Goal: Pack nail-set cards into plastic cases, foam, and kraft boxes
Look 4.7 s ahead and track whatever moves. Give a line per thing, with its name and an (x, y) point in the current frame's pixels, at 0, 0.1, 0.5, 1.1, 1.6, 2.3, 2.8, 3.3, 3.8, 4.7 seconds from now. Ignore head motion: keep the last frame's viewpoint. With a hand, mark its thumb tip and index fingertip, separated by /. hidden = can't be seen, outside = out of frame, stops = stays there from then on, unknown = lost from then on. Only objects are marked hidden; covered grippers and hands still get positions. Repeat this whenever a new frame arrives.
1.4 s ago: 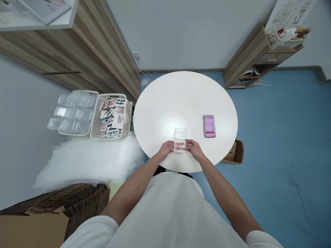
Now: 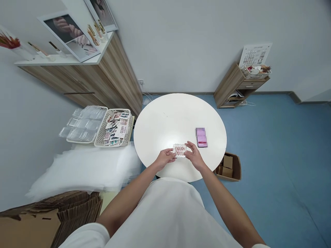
nail-set card with reddish nails: (179, 150) (179, 149) (179, 151) (166, 151) (146, 147) (147, 145) stops
clear hinged plastic case: (179, 150) (179, 149) (179, 151) (166, 151) (146, 147) (146, 145) stops
left hand: (175, 154)/(174, 149) (175, 154)/(173, 149) (175, 157)/(173, 150) (162, 155)/(160, 149) (144, 151)/(142, 147) (143, 150)/(143, 144) (143, 150)/(142, 144) (130, 155)/(129, 150) (106, 167)/(108, 164) (103, 178)/(102, 172)
right hand: (185, 152)/(187, 143) (185, 152)/(186, 145) (183, 155)/(184, 152) (169, 153)/(171, 149) (147, 150)/(148, 147) (147, 149)/(148, 145) (147, 150)/(149, 144) (134, 149)/(131, 147) (111, 165)/(106, 162) (117, 161)/(114, 163)

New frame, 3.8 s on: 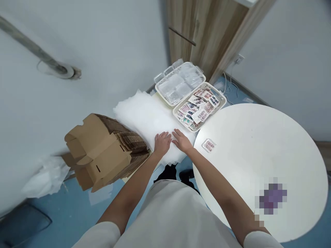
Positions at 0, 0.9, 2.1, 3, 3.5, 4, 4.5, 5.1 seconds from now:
nail-set card with reddish nails: (209, 145) (209, 145) (209, 145) (209, 145) (209, 145) (209, 145) (211, 146) (240, 176)
clear hinged plastic case: (209, 145) (209, 145) (209, 145) (209, 145) (209, 145) (209, 145) (211, 146) (239, 176)
white foam sheet: (154, 123) (153, 124) (197, 147) (233, 180) stops
left hand: (171, 140)/(172, 136) (166, 149)/(167, 141) (184, 143)/(175, 131) (228, 170)/(225, 159) (219, 185)/(225, 180) (215, 162)/(215, 153) unknown
right hand: (174, 141)/(172, 133) (182, 143)/(178, 141) (224, 156)/(218, 154) (244, 204)/(244, 199) (233, 203)/(235, 194) (228, 182)/(229, 174) (214, 159)/(216, 150) (245, 196)/(245, 183)

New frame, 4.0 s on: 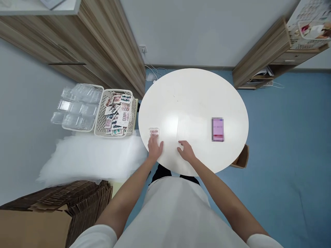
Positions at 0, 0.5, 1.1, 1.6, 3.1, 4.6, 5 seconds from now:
nail-set card with reddish nails: (154, 132) (156, 133) (185, 137) (192, 149) (191, 150) hidden hidden
clear hinged plastic case: (154, 132) (156, 133) (185, 137) (192, 149) (191, 150) hidden hidden
right hand: (180, 148)/(179, 142) (161, 141)/(162, 132) (194, 148)/(190, 138) (199, 158)/(196, 149) (195, 170)/(195, 160) (192, 160)/(190, 153) (194, 153)/(193, 150)

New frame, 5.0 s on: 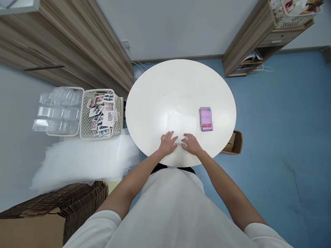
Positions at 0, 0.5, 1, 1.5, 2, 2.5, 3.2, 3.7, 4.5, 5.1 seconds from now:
white foam sheet: (181, 131) (183, 128) (176, 138) (175, 135) (178, 134) (177, 134) (172, 133) (177, 133) (175, 138) (173, 143)
left hand: (177, 146)/(177, 139) (177, 142)/(181, 133) (174, 149)/(176, 140) (171, 137)/(171, 135) (175, 147)/(177, 136) (175, 149)/(179, 138) (168, 137)/(158, 135) (176, 141)/(180, 136) (171, 147)/(178, 140) (169, 147)/(174, 141)
right hand: (183, 145)/(182, 143) (185, 136)/(184, 133) (180, 150)/(177, 144) (180, 138)/(178, 135) (185, 137)/(192, 132) (183, 135)/(185, 133) (179, 139)/(179, 130) (179, 140)/(179, 131) (179, 144)/(176, 136) (176, 148)/(173, 141)

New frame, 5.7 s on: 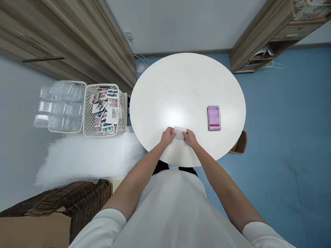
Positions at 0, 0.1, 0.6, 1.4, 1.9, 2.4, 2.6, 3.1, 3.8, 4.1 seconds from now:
white foam sheet: (179, 134) (179, 132) (179, 132) (162, 122) (157, 116) stops
flat kraft box blank: (35, 231) (35, 231) (35, 231) (35, 231) (35, 231) (35, 231) (35, 231) (35, 231) (53, 230) (53, 225)
left hand: (175, 134)/(174, 130) (175, 134)/(173, 130) (175, 134)/(173, 134) (159, 127)/(158, 125) (152, 122)/(151, 119) (148, 127)/(147, 123) (148, 136)/(147, 133) (110, 203)/(108, 197) outside outside
right hand: (184, 133)/(183, 132) (184, 133)/(185, 130) (183, 137)/(185, 132) (167, 130)/(169, 122) (160, 124)/(162, 117) (164, 127)/(167, 120) (166, 135)/(167, 129) (119, 185)/(118, 178) (53, 219)/(44, 216) (52, 217)/(52, 214)

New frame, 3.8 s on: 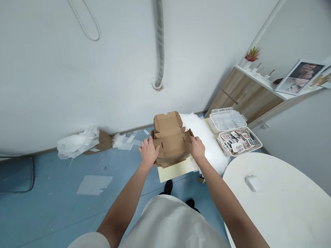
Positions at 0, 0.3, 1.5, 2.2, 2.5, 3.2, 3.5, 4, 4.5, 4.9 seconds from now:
flat kraft box blank: (171, 140) (171, 138) (174, 137) (187, 140) (210, 160) (264, 239) (261, 237) (253, 225) (252, 224) (256, 222)
left hand: (159, 146)/(153, 137) (156, 145)/(153, 139) (153, 143)/(151, 137) (169, 136)/(176, 137) (200, 153)/(199, 142) (262, 225)/(271, 218) (260, 228)/(268, 220) (247, 217)/(237, 199) (241, 226)/(228, 211) (241, 215)/(230, 203)
right hand: (191, 144)/(190, 138) (191, 142)/(190, 141) (194, 139)/(193, 133) (211, 153)/(214, 142) (244, 181)/(243, 173) outside outside outside (284, 241)/(281, 234) outside/(283, 241)

